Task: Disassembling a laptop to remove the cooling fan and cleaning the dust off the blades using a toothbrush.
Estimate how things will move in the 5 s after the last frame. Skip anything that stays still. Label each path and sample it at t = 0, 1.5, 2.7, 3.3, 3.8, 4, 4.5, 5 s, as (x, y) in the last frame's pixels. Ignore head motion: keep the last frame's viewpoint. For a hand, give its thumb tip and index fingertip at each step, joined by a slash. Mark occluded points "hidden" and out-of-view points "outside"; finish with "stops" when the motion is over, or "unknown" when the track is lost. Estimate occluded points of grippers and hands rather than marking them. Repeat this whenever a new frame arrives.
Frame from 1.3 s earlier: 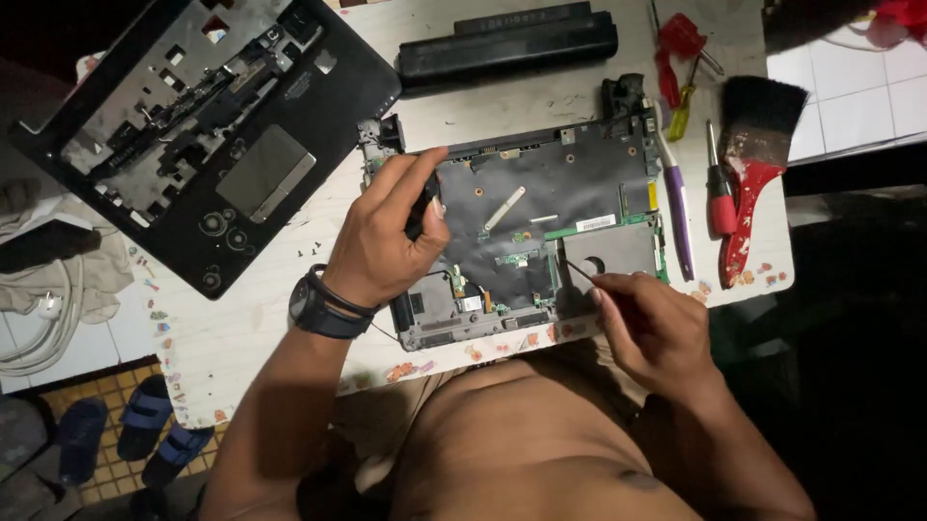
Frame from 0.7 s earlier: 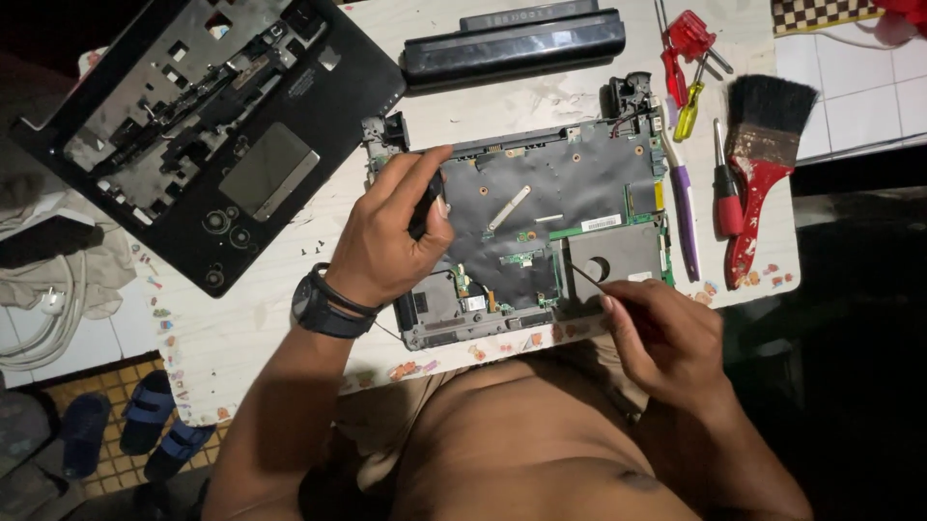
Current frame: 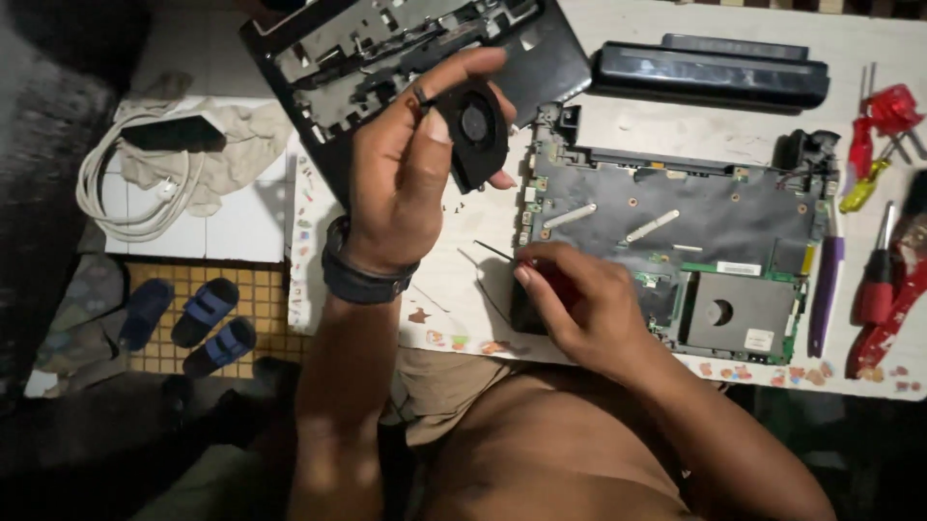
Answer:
black laptop cooling fan: (472, 130) (424, 255) (472, 248) (562, 267) (574, 277) (578, 285) (581, 291) (589, 294)
small red-handled screwdriver: (521, 263) (502, 254) (614, 285) (685, 354) (693, 354) (695, 368) (689, 360) (673, 347)
left hand: (438, 122)/(491, 61) (446, 239)/(452, 224) (428, 211)/(501, 205) (510, 233)/(605, 225) (544, 251)/(602, 246) (553, 261)/(609, 265) (554, 271)/(614, 274) (571, 281)/(619, 274)
right hand: (525, 275)/(518, 262) (503, 259)/(492, 250) (625, 288)/(616, 266) (697, 350)/(699, 338) (703, 363)/(696, 337) (710, 373)/(699, 344) (694, 363)/(683, 334) (685, 355)/(671, 331)

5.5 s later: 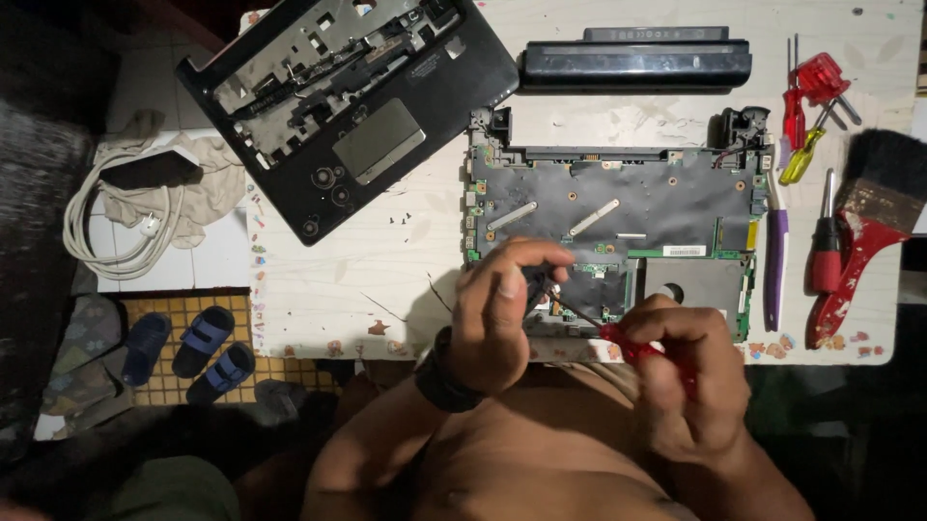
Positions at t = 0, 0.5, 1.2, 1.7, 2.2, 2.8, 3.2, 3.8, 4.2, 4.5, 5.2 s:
black laptop cooling fan: (533, 288) (534, 284) (526, 280) (528, 280) (526, 279) (533, 282) (534, 281) (532, 278) (530, 275) (525, 273) (522, 272)
small red-handled screwdriver: (618, 337) (622, 319) (620, 318) (623, 314) (619, 320) (626, 314) (628, 315) (626, 314) (623, 318) (624, 309) (619, 306)
left hand: (507, 275)/(566, 261) (514, 267)/(568, 257) (496, 259)/(555, 250) (501, 260)/(555, 251) (499, 260)/(551, 251) (507, 262)/(561, 256) (508, 260)/(561, 254) (506, 257)/(560, 254) (502, 252)/(556, 250) (495, 248)/(552, 244) (493, 251)/(547, 247)
right hand: (656, 362)/(640, 335) (634, 335)/(646, 313) (643, 330)/(672, 305) (641, 341)/(653, 305) (671, 336)/(651, 291) (643, 323)/(652, 285) (650, 318)/(645, 275) (649, 332)/(643, 281) (643, 342)/(651, 300) (642, 321)/(662, 304) (644, 321)/(626, 293)

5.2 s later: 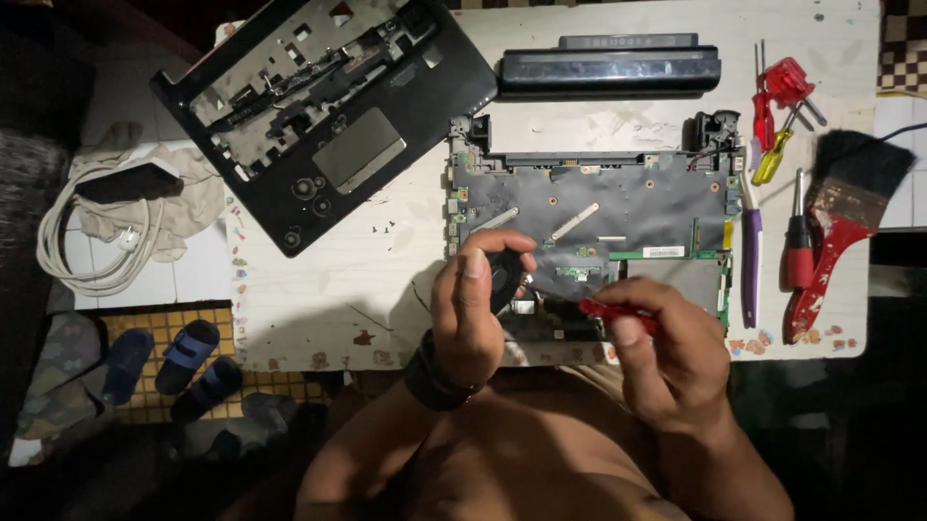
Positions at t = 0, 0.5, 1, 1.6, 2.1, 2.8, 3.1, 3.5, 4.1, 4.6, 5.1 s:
black laptop cooling fan: (503, 278) (503, 272) (498, 272) (504, 279) (496, 278) (516, 283) (516, 282) (517, 283) (524, 284) stops
small red-handled screwdriver: (600, 308) (602, 302) (606, 308) (619, 318) (616, 307) (627, 313) stops
left hand: (473, 258)/(528, 252) (483, 264)/(527, 239) (490, 317)/(524, 236) (497, 312)/(530, 240) (489, 304)/(529, 235) (508, 310)/(547, 243) (509, 308)/(546, 242) (513, 307)/(550, 243) (522, 308)/(555, 244) stops
right hand: (623, 323)/(606, 295) (623, 311)/(612, 294) (628, 318)/(616, 299) (613, 319)/(634, 312) (652, 308)/(670, 277) (656, 323)/(657, 311) (681, 297)/(662, 261) (694, 324)/(669, 257) (711, 330)/(666, 255) (694, 318)/(650, 280) (683, 304)/(662, 285)

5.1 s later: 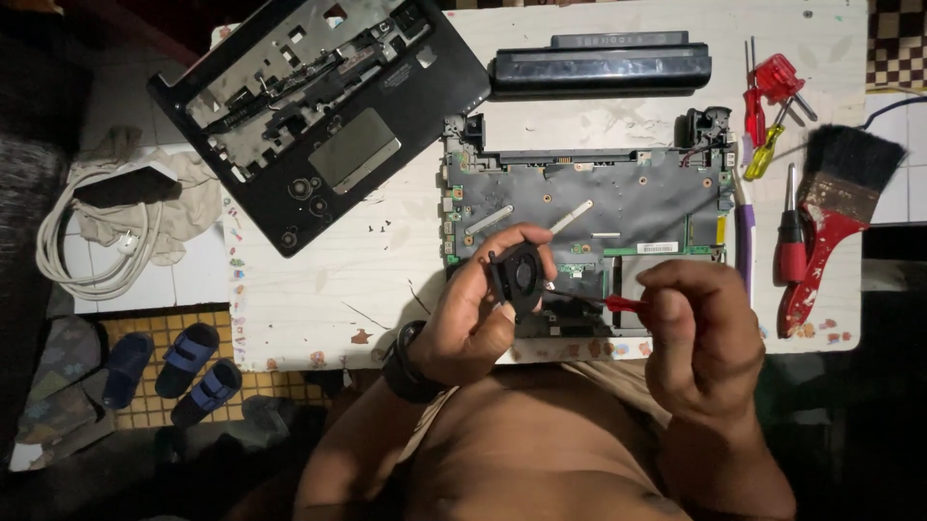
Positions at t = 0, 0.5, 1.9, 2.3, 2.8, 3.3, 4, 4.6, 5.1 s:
black laptop cooling fan: (519, 278) (522, 278) (514, 271) (519, 274) (517, 270) (512, 268) (508, 268) (506, 269) (479, 268)
small red-handled screwdriver: (623, 304) (626, 303) (623, 292) (623, 298) (621, 300) (621, 301) (616, 291) (614, 282) (597, 314)
left hand: (518, 302)/(546, 239) (519, 302)/(548, 239) (512, 296)/(540, 229) (518, 300)/(547, 235) (515, 296)/(544, 232) (506, 293)/(540, 233) (502, 290)/(535, 231) (501, 295)/(532, 231) (477, 292)/(501, 230)
right hand: (675, 297)/(655, 279) (674, 291)/(652, 266) (657, 296)/(674, 280) (662, 295)/(651, 266) (658, 302)/(671, 277) (638, 307)/(665, 295) (649, 294)/(642, 268) (645, 294)/(642, 259) (608, 329)/(618, 306)

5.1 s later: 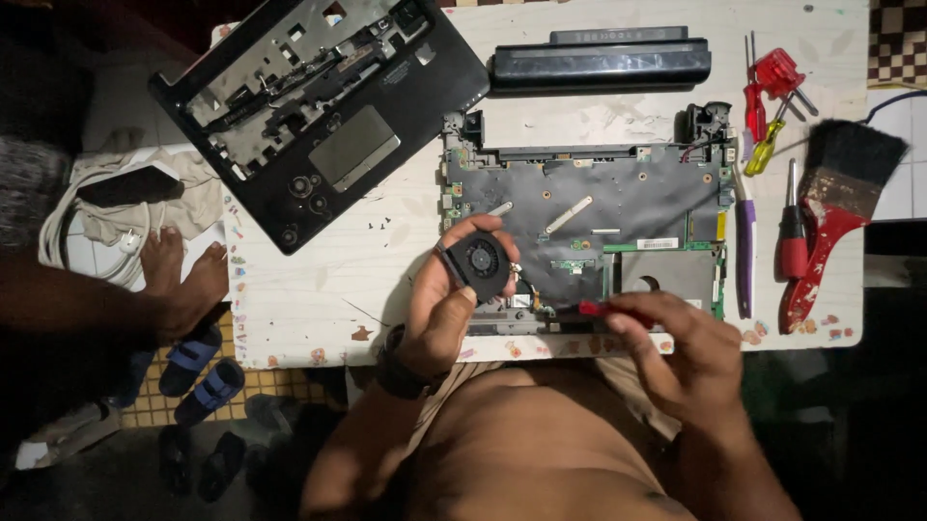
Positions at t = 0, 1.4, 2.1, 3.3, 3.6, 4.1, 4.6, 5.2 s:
black laptop cooling fan: (478, 263) (499, 280) (502, 282) (505, 275) (504, 275) (544, 287) (564, 300) (559, 301)
small red-handled screwdriver: (597, 310) (571, 348) (577, 351) (575, 344) (585, 348) (661, 360) (695, 342) (687, 336)
left hand: (476, 287)/(500, 226) (502, 305)/(514, 244) (505, 308)/(517, 248) (511, 297)/(518, 242) (511, 299)/(517, 241) (540, 319)/(567, 250) (556, 332)/(591, 263) (553, 329)/(587, 267)
right hand: (608, 324)/(617, 301) (594, 389)/(578, 343) (558, 381)/(578, 350) (578, 379)/(581, 348) (574, 384)/(588, 348) (650, 367)/(660, 353) (704, 347)/(686, 324) (685, 330)/(669, 318)

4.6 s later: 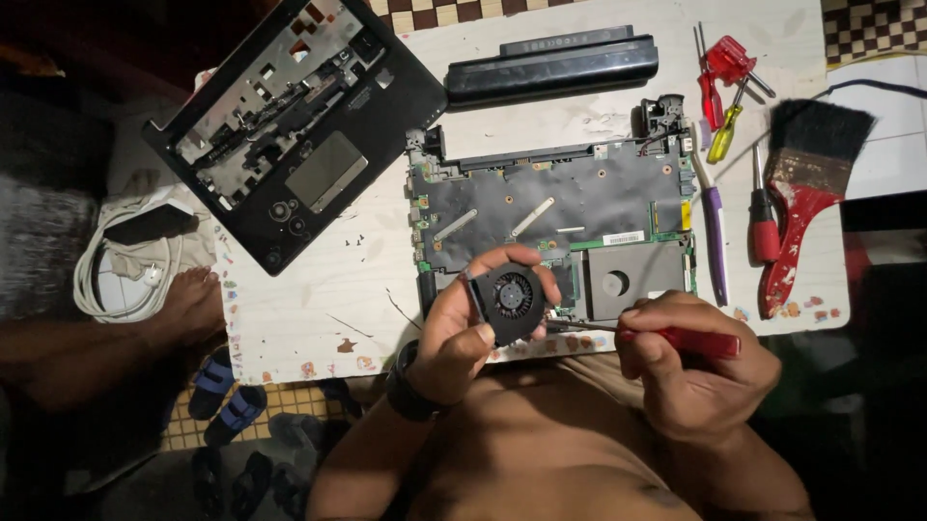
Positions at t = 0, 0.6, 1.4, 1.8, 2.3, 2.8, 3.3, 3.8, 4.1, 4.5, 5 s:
black laptop cooling fan: (508, 300) (506, 302) (508, 296) (505, 294) (505, 295) (499, 295) (498, 292) (502, 295) (497, 290) (495, 255) (481, 140)
small red-handled screwdriver: (637, 331) (629, 327) (609, 320) (608, 317) (610, 310) (612, 304) (605, 315) (606, 308) (603, 302) (601, 265) (597, 127)
left hand: (494, 330)/(539, 262) (498, 328)/(534, 267) (506, 321)/(532, 260) (504, 319)/(529, 259) (501, 321)/(529, 260) (495, 323)/(521, 258) (489, 320)/(516, 258) (492, 319)/(521, 259) (491, 318)/(514, 254) (490, 289)/(511, 214) (475, 166)/(492, 93)
right hand: (642, 336)/(632, 315) (624, 321)/(614, 310) (639, 324)/(626, 295) (630, 321)/(616, 272) (645, 314)/(629, 269) (633, 306)/(648, 281) (621, 316)/(614, 291) (624, 307)/(628, 268) (643, 297)/(618, 247) (668, 250)/(618, 223) (622, 114)/(624, 94)

